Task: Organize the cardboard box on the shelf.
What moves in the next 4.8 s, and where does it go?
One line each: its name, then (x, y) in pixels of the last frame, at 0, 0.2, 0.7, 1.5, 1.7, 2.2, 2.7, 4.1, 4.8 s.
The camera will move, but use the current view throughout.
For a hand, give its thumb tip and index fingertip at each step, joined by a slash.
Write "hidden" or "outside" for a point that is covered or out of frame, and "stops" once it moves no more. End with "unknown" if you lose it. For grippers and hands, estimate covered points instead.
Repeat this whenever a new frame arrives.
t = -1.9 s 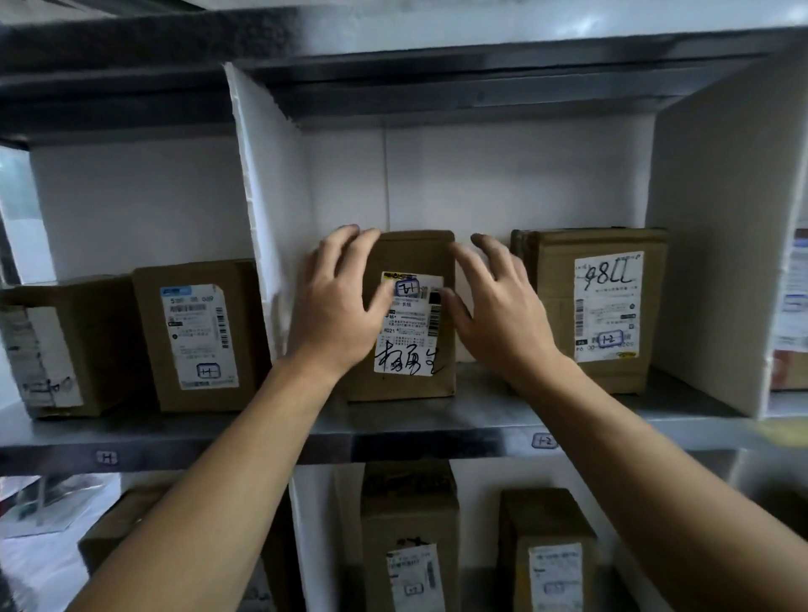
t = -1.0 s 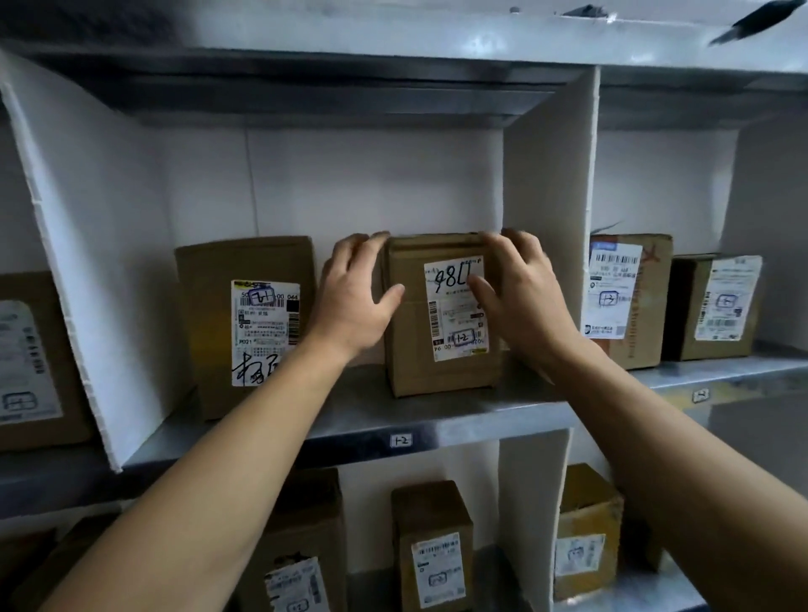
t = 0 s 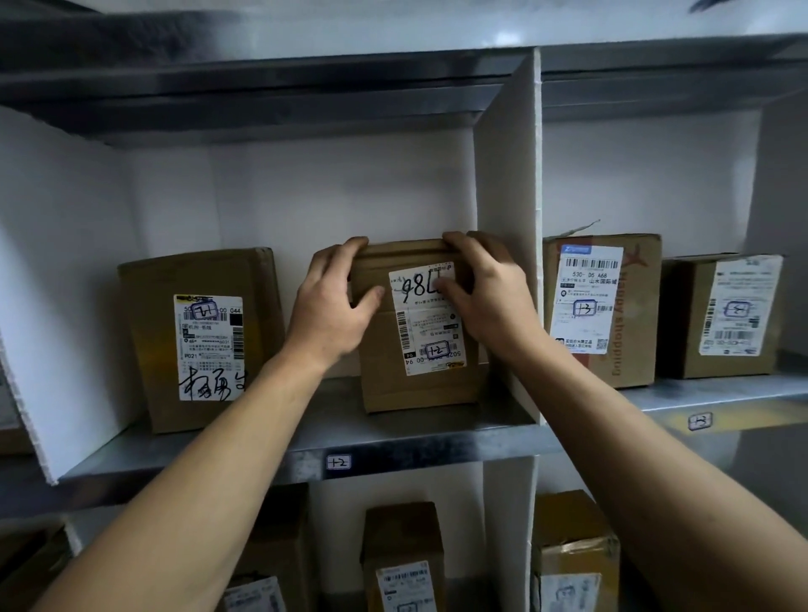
cardboard box with red shopping print: (601, 310) (601, 310) (601, 310) (601, 310) (601, 310) (596, 312) (587, 312) (562, 312) (562, 312)
left hand: (380, 284)/(361, 236) (382, 284)/(360, 234) (395, 334)/(376, 284) (617, 332)/(604, 273) (643, 284)/(628, 232) (599, 267)/(577, 225) (590, 268)/(574, 230) (693, 277)/(678, 235) (722, 281)/(704, 246)
right hand: (440, 278)/(446, 233) (438, 285)/(449, 231) (472, 334)/(477, 286) (687, 325)/(690, 278) (687, 286)/(686, 239) (637, 266)/(629, 223) (627, 268)/(620, 233) (748, 278)/(745, 238) (761, 288)/(748, 253)

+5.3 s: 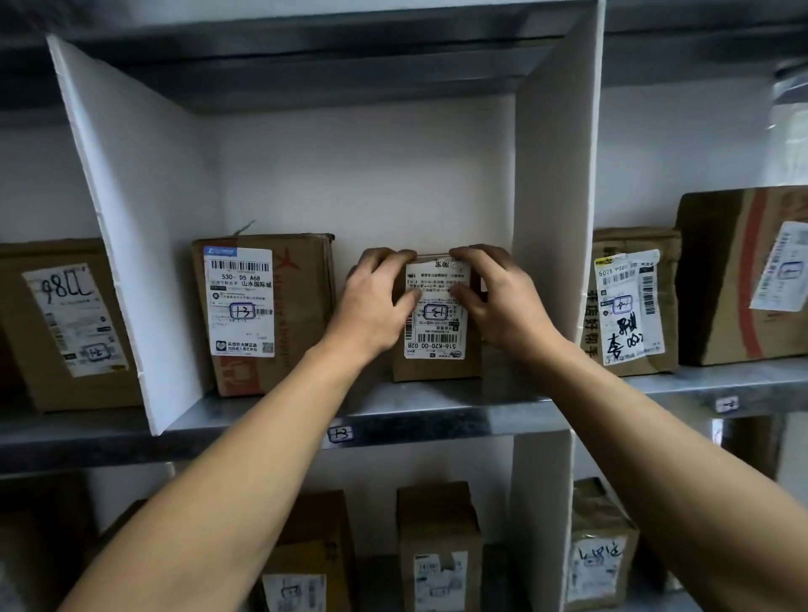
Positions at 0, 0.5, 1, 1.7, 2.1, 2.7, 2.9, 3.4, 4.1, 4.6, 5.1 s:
worn cardboard box with black handwriting: (633, 303) (633, 303) (633, 303) (633, 303) (633, 303) (625, 303) (621, 302) (610, 301) (588, 302) stops
large cardboard box with red stripe: (747, 275) (747, 275) (747, 275) (747, 275) (747, 275) (747, 275) (747, 275) (747, 275) (747, 275) (774, 277) (784, 273)
left hand: (417, 290)/(410, 255) (420, 289)/(411, 252) (421, 314)/(410, 270) (612, 369)/(598, 310) (694, 293)/(683, 240) (649, 268)/(627, 220) (641, 262)/(627, 212) (626, 263)/(608, 220) (708, 230)/(695, 182) (785, 222)/(777, 168) (768, 227)/(762, 175)
right hand: (457, 291)/(456, 257) (459, 294)/(458, 253) (490, 309)/(493, 272) (720, 375)/(723, 325) (735, 293)/(733, 246) (653, 257)/(648, 221) (662, 259)/(657, 224) (664, 264)/(657, 226) (777, 226)/(777, 187) outside outside

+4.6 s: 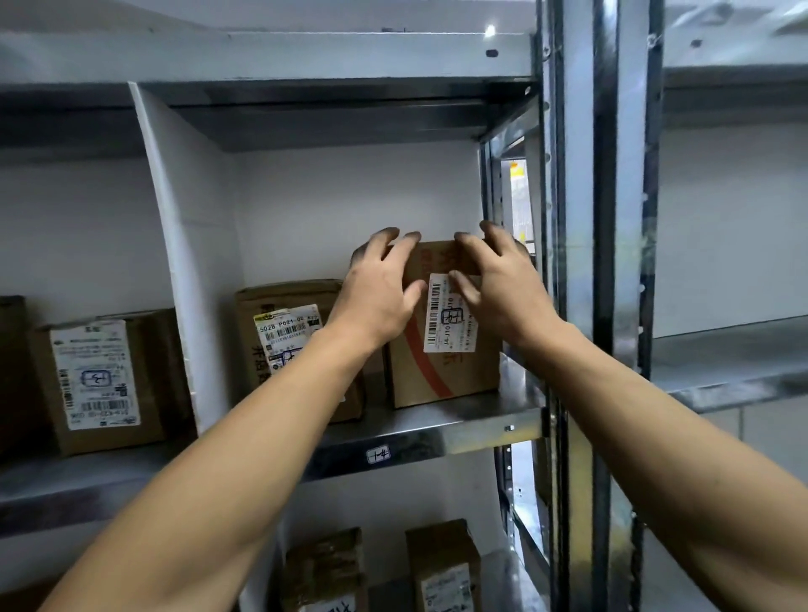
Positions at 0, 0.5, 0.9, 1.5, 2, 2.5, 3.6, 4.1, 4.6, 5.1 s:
large cardboard box with red stripe: (442, 323) (444, 320) (441, 321) (391, 350) hidden hidden hidden hidden hidden hidden
left hand: (421, 276)/(412, 227) (418, 279)/(411, 232) (399, 278)/(392, 229) (123, 533)/(129, 459) outside unknown
right hand: (454, 270)/(460, 231) (460, 280)/(461, 237) (448, 284)/(460, 244) (239, 496)/(268, 434) outside outside outside outside outside outside

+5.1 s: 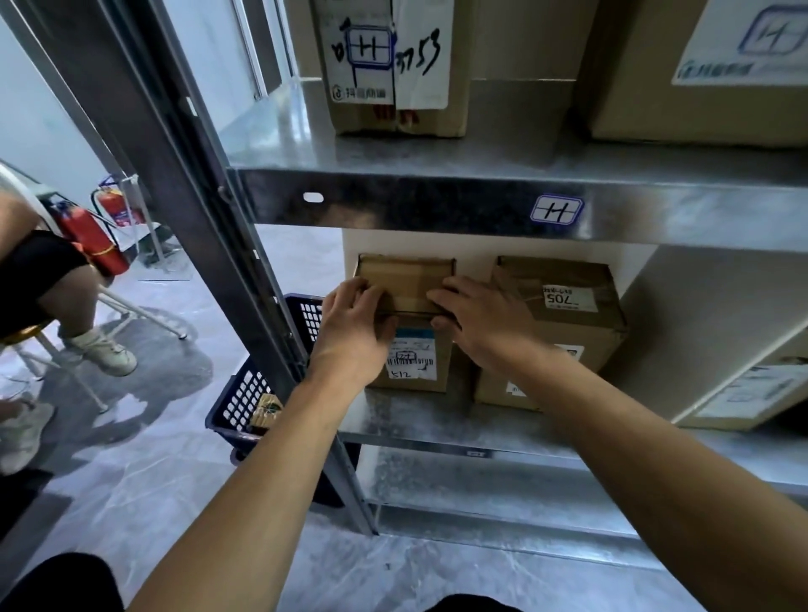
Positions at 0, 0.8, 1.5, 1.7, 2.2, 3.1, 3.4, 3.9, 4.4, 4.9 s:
tall cardboard box with black lettering on top: (751, 389) (751, 389) (751, 389) (751, 389) (751, 389) (751, 389) (751, 389) (751, 389) (760, 350) (727, 344)
left hand: (388, 323)/(375, 298) (398, 314)/(383, 304) (535, 333)/(534, 289) (540, 323)/(531, 283) (543, 327)/(532, 291) (651, 435)/(658, 389) outside outside outside (793, 325)/(766, 293)
right hand: (431, 313)/(428, 288) (432, 313)/(432, 284) (577, 339)/(583, 313) (591, 334)/(592, 310) (594, 338)/(594, 309) (717, 458)/(737, 429) outside outside outside outside

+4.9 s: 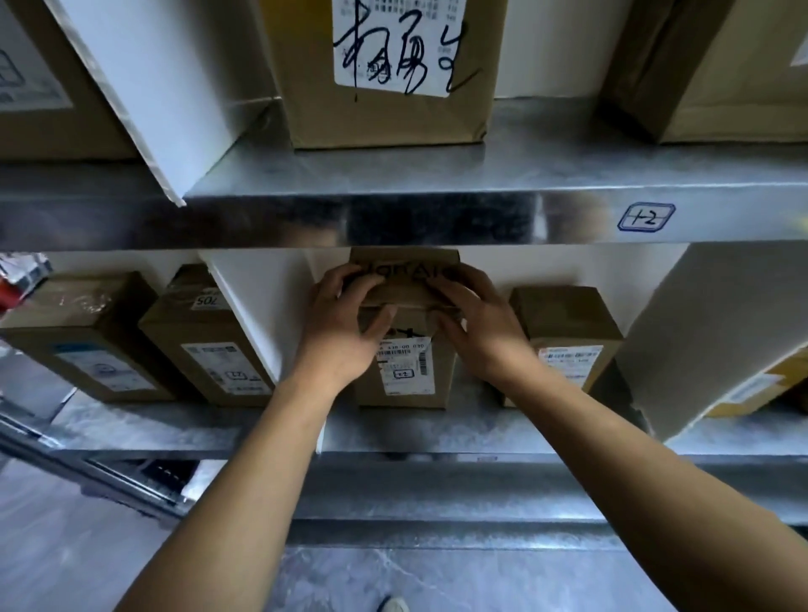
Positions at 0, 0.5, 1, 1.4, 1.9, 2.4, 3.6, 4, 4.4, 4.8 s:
tall cardboard box with black lettering on top: (404, 329) (403, 329) (403, 329) (403, 330) (385, 329) stops
small brown cardboard box with white label: (566, 341) (566, 341) (566, 341) (566, 341) (550, 349) (548, 347) (581, 349) stops
left hand: (387, 309)/(377, 282) (387, 309)/(375, 283) (386, 308)/(376, 280) (405, 299)/(395, 266) (568, 343)/(560, 302) (557, 347)/(546, 320) (580, 351)/(564, 318) (586, 377)/(572, 336) (683, 484)/(665, 431) outside
right hand: (436, 313)/(432, 278) (433, 320)/(429, 280) (436, 319)/(432, 280) (468, 305)/(476, 270) (596, 340)/(601, 311) (589, 350)/(587, 322) (623, 350)/(618, 323) (638, 389)/(637, 351) (767, 506)/(765, 467) outside

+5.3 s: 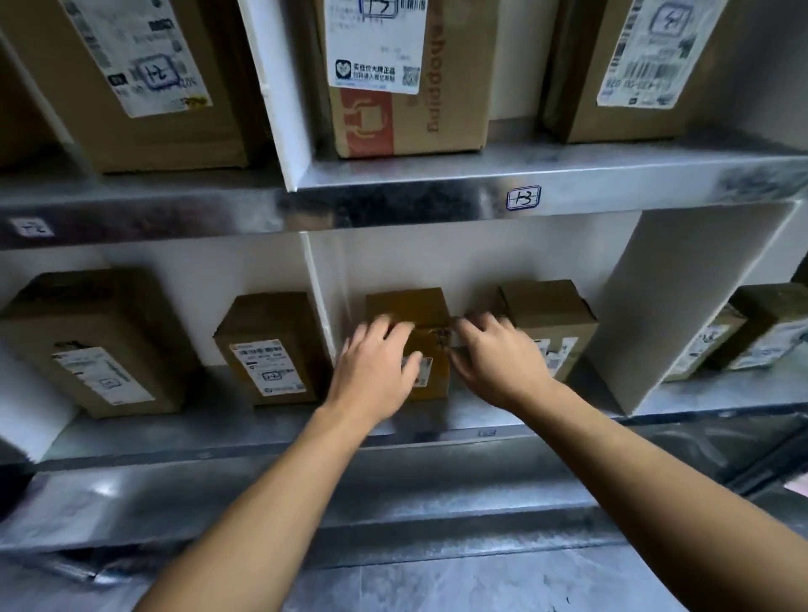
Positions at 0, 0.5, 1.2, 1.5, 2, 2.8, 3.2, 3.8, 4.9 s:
small cardboard box with torn label: (549, 328) (549, 328) (549, 328) (549, 328) (549, 328) (538, 334) (547, 330) (561, 326) (603, 339)
left hand: (417, 347)/(408, 316) (401, 337)/(393, 315) (400, 331)/(392, 316) (403, 330)/(394, 315) (422, 336)/(416, 312) (540, 330)/(531, 301) (543, 333)/(534, 311) (552, 326)/(542, 301) (655, 432)/(639, 397)
right hand: (447, 347)/(456, 329) (438, 340)/(432, 315) (438, 330)/(432, 314) (435, 329)/(431, 312) (462, 342)/(463, 317) (576, 324)/(569, 289) (577, 329)/(574, 309) (585, 324)/(578, 304) (723, 431)/(717, 404)

